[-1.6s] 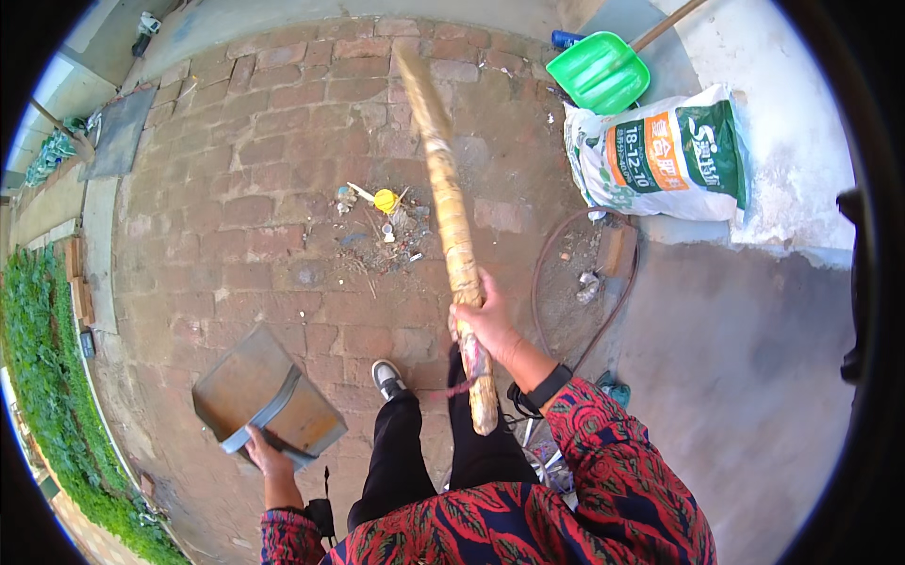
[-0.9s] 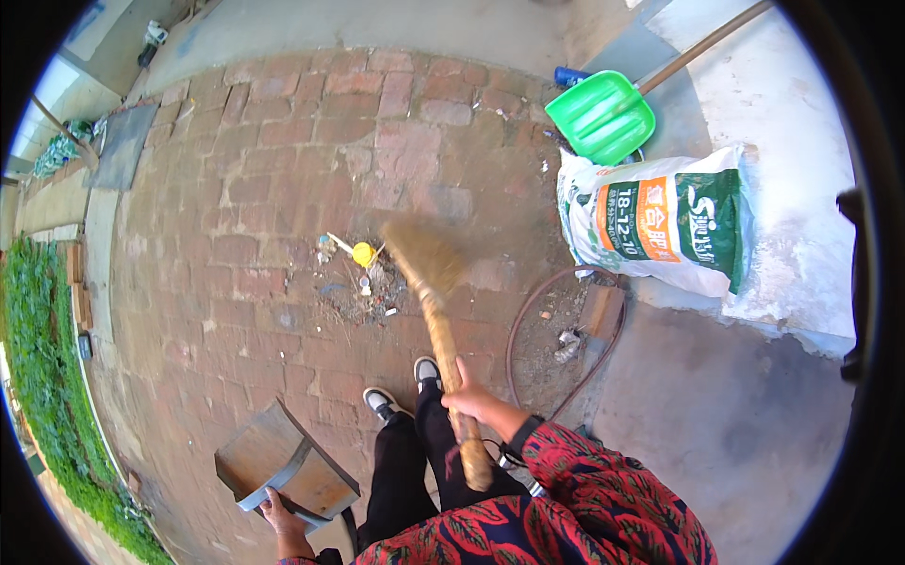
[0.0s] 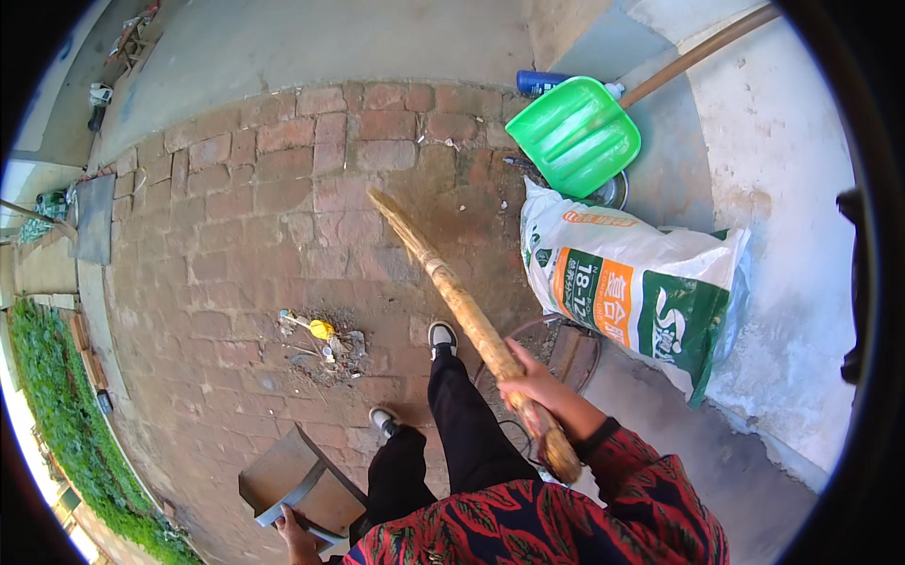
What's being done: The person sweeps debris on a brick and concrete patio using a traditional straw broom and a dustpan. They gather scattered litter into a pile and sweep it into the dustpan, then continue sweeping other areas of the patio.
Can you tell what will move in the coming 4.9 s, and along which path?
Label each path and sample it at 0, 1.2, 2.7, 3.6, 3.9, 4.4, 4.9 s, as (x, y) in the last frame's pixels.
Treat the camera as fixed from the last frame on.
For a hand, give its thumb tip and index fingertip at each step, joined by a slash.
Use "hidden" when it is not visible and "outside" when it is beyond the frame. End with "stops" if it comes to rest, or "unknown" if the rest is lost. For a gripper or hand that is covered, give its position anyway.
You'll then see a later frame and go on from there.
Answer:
straw broom: (460, 301) (419, 324) (394, 188) (347, 117) (354, 34) (273, 90) outside
rusty metal dustpan: (300, 492) (292, 455) (259, 445) (244, 354) (210, 316) (249, 351) (228, 282)
left hand: (281, 505)/(285, 510) (268, 472)/(276, 474) (277, 440)/(283, 446) (234, 370)/(242, 375) (198, 333)/(201, 340) (216, 374)/(231, 381) (207, 309)/(211, 314)
right hand: (494, 389)/(505, 347) (431, 383)/(442, 348) (446, 244)/(434, 217) (392, 121)/(397, 120) (363, 48)/(372, 46) (316, 58)/(318, 82) outside

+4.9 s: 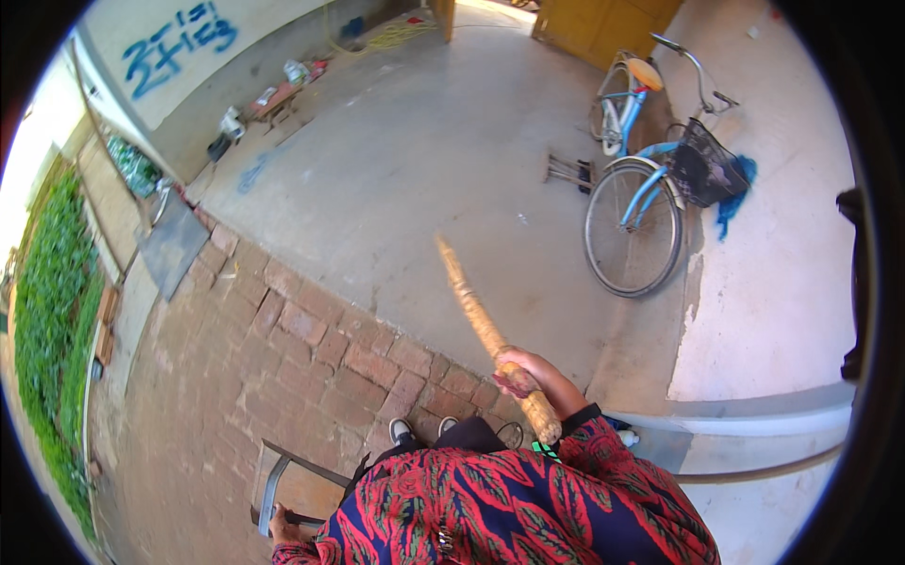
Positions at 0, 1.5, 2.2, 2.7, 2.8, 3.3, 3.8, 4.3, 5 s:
straw broom: (484, 326) (554, 108) (546, 54) (559, 74) (552, 70) (571, 41) (611, 64) (613, 93) (596, 57)
rusty metal dustpan: (298, 493) (357, 132) (397, 58) (429, 27) (436, 25) (456, 16) (480, 11) (514, 11) (531, 19)
left hand: (277, 502)/(279, 506) (350, 127)/(339, 126) (394, 53)/(383, 55) (425, 21)/(419, 20) (430, 16)/(425, 15) (452, 10)/(448, 9) (477, 5)/(474, 4) (513, 1)/(511, 1) (529, 8)/(528, 8)
right hand: (502, 362)/(498, 360) (563, 116)/(561, 123) (550, 57)/(545, 58) (555, 72)/(553, 72) (548, 67)/(546, 68) (567, 40)/(569, 44) (608, 64)/(607, 65) (612, 89)/(610, 96) (590, 45)/(589, 58)

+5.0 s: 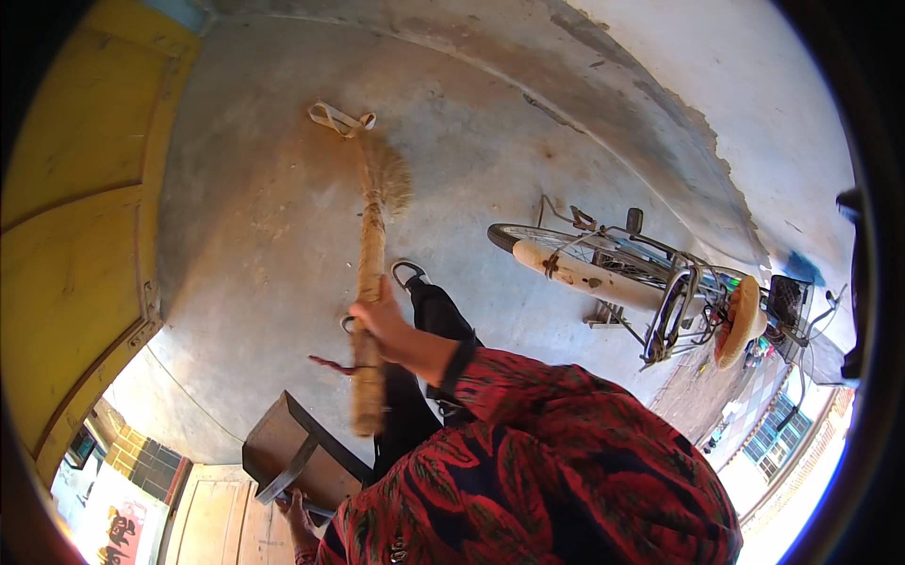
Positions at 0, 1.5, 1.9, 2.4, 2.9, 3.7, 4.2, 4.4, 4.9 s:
straw broom: (372, 254) (336, 170) (315, 173) (317, 157) (262, 53) (209, 64) (220, 28) (219, 65) (160, 21)
rusty metal dustpan: (301, 456) (282, 453) (271, 425) (262, 422) (251, 371) (238, 345) (254, 320) (271, 329) (270, 340)
left hand: (297, 490)/(281, 484) (296, 479)/(284, 478) (284, 458)/(268, 455) (275, 454)/(260, 456) (265, 404)/(251, 402) (254, 380)/(240, 381) (278, 357)/(263, 361) (294, 361)/(280, 366) (291, 368)/(280, 377)
right hand: (352, 305)/(384, 278) (344, 223)/(357, 185) (370, 225)/(375, 193) (341, 205)/(348, 166) (258, 85)/(279, 74) (219, 76)/(221, 61) (238, 40)/(239, 27) (254, 50)/(243, 42) (165, 15)/(168, 21)

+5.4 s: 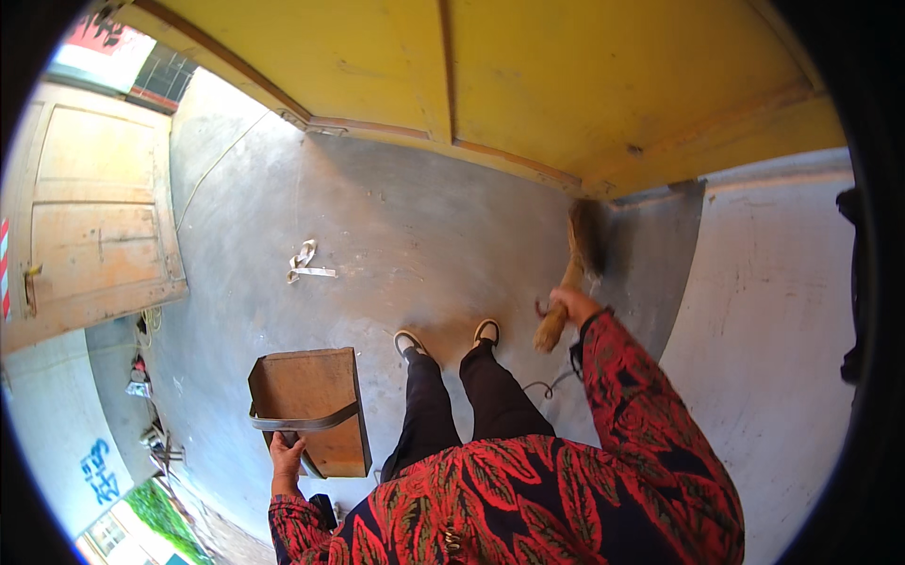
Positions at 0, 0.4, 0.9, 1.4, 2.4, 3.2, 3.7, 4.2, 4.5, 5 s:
straw broom: (573, 275) (442, 310) (390, 256) (343, 325) (320, 282) (266, 216) (245, 222) (215, 215) (282, 200) (307, 311)
rusty metal dustpan: (310, 410) (299, 412) (287, 411) (301, 421) (309, 425) (313, 429) (306, 401) (337, 410) (352, 410) (380, 425)
white fabric strap: (305, 264) (305, 264) (305, 264) (302, 263) (301, 277) (240, 206) (240, 256) (242, 278) stops
left hand: (304, 439)/(291, 424) (296, 437)/(287, 431) (292, 432)/(285, 432) (309, 439)/(303, 441) (320, 440)/(314, 444) (325, 442)/(321, 448) (321, 419)/(318, 425) (352, 422)/(350, 429) (370, 420)/(366, 427) (404, 437)/(402, 443)
right hand: (548, 304)/(549, 301) (437, 350)/(447, 338) (401, 289)/(411, 264) (360, 355)/(363, 323) (365, 323)/(352, 285) (299, 234)/(290, 205) (276, 223)/(263, 210) (233, 226)/(226, 208) (300, 213)/(299, 194) (336, 308)/(323, 284)

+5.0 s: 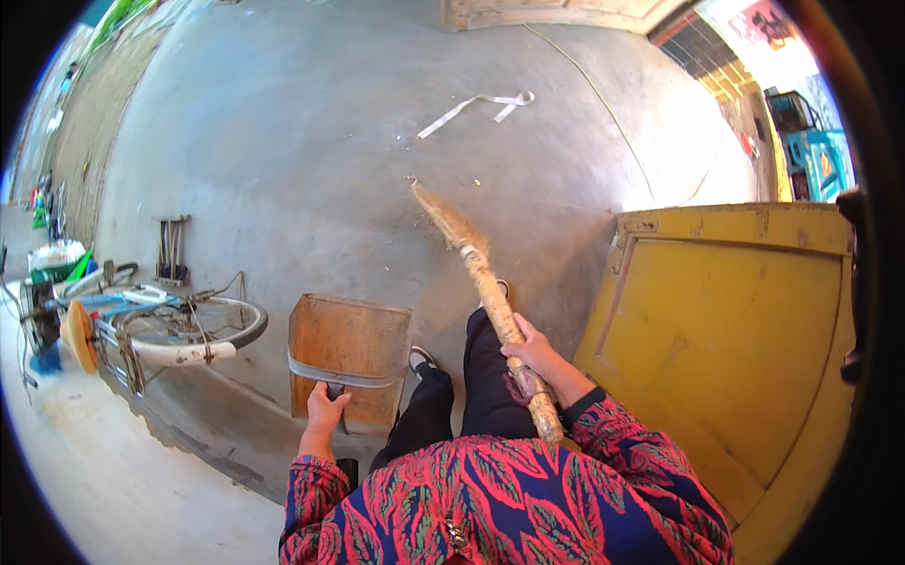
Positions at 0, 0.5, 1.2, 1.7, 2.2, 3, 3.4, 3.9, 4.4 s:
straw broom: (488, 287) (468, 292) (420, 169) (447, 246) (377, 241) (371, 380) (416, 316) (412, 405) (434, 328)
rusty metal dustpan: (349, 360) (348, 418) (387, 429) (384, 424) (386, 438) (383, 472) (380, 470) (392, 483) (388, 476)
left hand: (348, 397)/(336, 390) (357, 449)/(343, 444) (401, 459)/(387, 455) (400, 457)/(387, 455) (402, 468)/(391, 468) (402, 493)/(392, 494) (396, 493)/(386, 495) (407, 503)/(398, 506) (405, 499)/(396, 500)
right hand: (503, 345)/(517, 309) (487, 339)/(494, 302) (447, 205)/(440, 171) (483, 294)/(478, 256) (411, 274)/(399, 237) (405, 391)/(400, 377) (459, 311)/(459, 324) (443, 401)/(440, 395) (483, 320)/(488, 333)

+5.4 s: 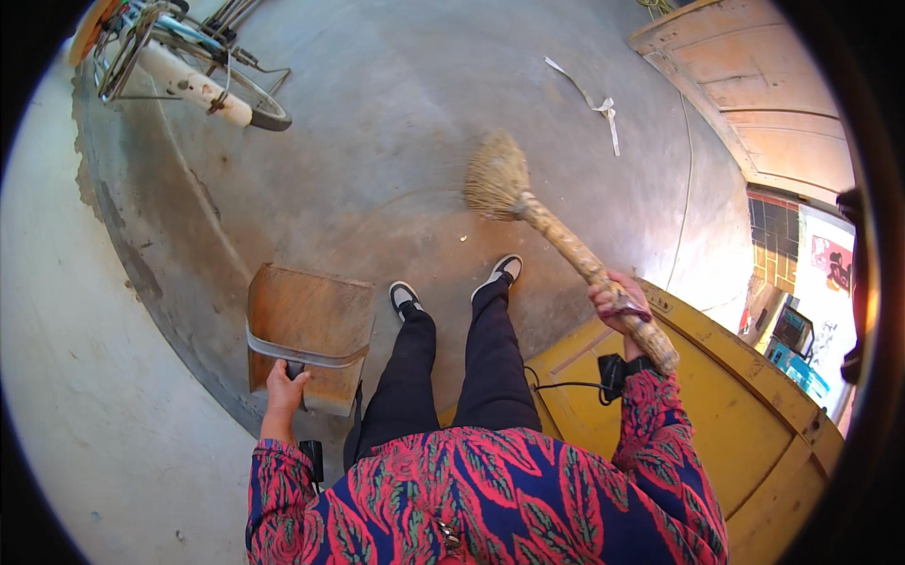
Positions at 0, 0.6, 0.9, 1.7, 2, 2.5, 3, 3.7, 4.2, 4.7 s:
straw broom: (559, 234) (557, 301) (628, 249) (701, 277) (675, 236) (623, 255) (603, 255) (604, 248) (594, 268) (615, 233)
rusty metal dustpan: (308, 335) (359, 281) (395, 262) (454, 177) (443, 169) (456, 178) (464, 181) stops
left hand: (307, 375)/(293, 367) (348, 331)/(333, 316) (378, 310)/(362, 297) (438, 202)/(434, 180) (433, 190)/(431, 171) (455, 196)/(456, 179) (461, 202)/(460, 185) (462, 200)/(462, 177) (459, 194)/(459, 176) (454, 198)/(454, 177)
right hand: (606, 271)/(591, 280) (598, 320)/(579, 314) (665, 280)/(645, 272) (642, 376)/(651, 356) (636, 266)/(635, 269) (598, 278)/(613, 281) (570, 289)/(573, 295) (573, 277)/(585, 277) (563, 293)/(571, 294) (589, 263)/(608, 264)

